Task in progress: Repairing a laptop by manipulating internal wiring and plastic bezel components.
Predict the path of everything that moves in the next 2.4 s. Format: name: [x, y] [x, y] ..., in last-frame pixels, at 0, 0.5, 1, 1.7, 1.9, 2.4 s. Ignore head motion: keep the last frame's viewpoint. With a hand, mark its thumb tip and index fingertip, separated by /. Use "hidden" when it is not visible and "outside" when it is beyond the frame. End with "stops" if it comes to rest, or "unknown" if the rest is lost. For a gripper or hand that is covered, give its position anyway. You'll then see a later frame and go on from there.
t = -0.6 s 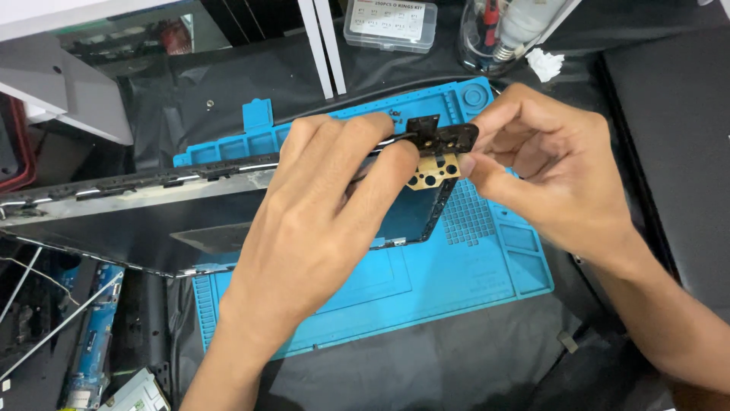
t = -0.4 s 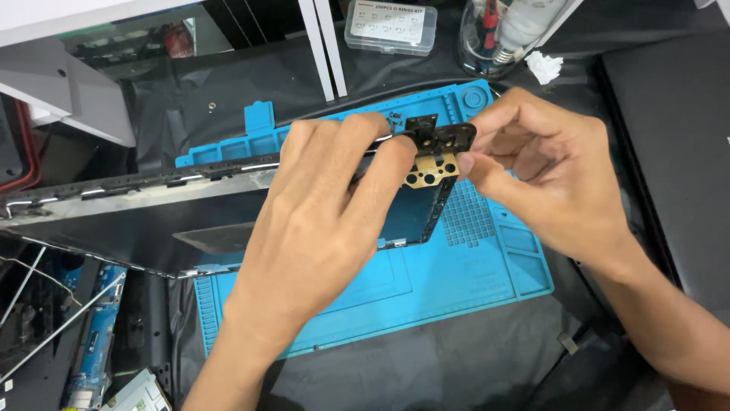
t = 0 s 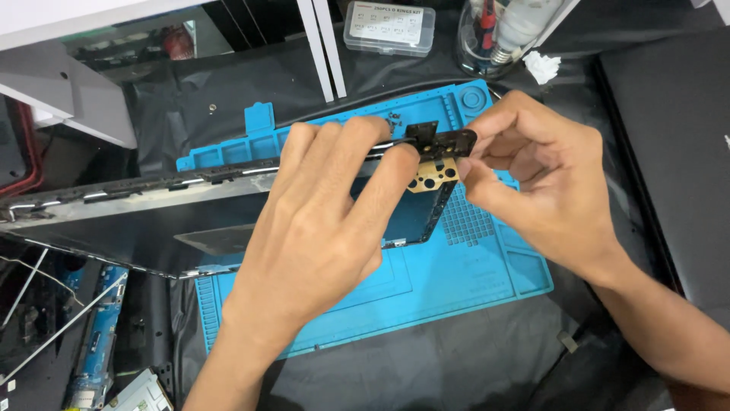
black laptop screen assembly: [236, 217] [275, 221] [311, 256] [336, 289] [315, 252] [230, 262]
left hand: [372, 192]/[402, 155] [354, 189]/[387, 159] [368, 205]/[390, 192] [389, 215]/[386, 212] [386, 205]/[383, 205] [397, 185]/[400, 181]
right hand: [462, 171]/[474, 153] [483, 224]/[471, 165] [508, 273]/[491, 209] [511, 309]/[503, 239] [508, 272]/[519, 189] [477, 163]/[487, 130]

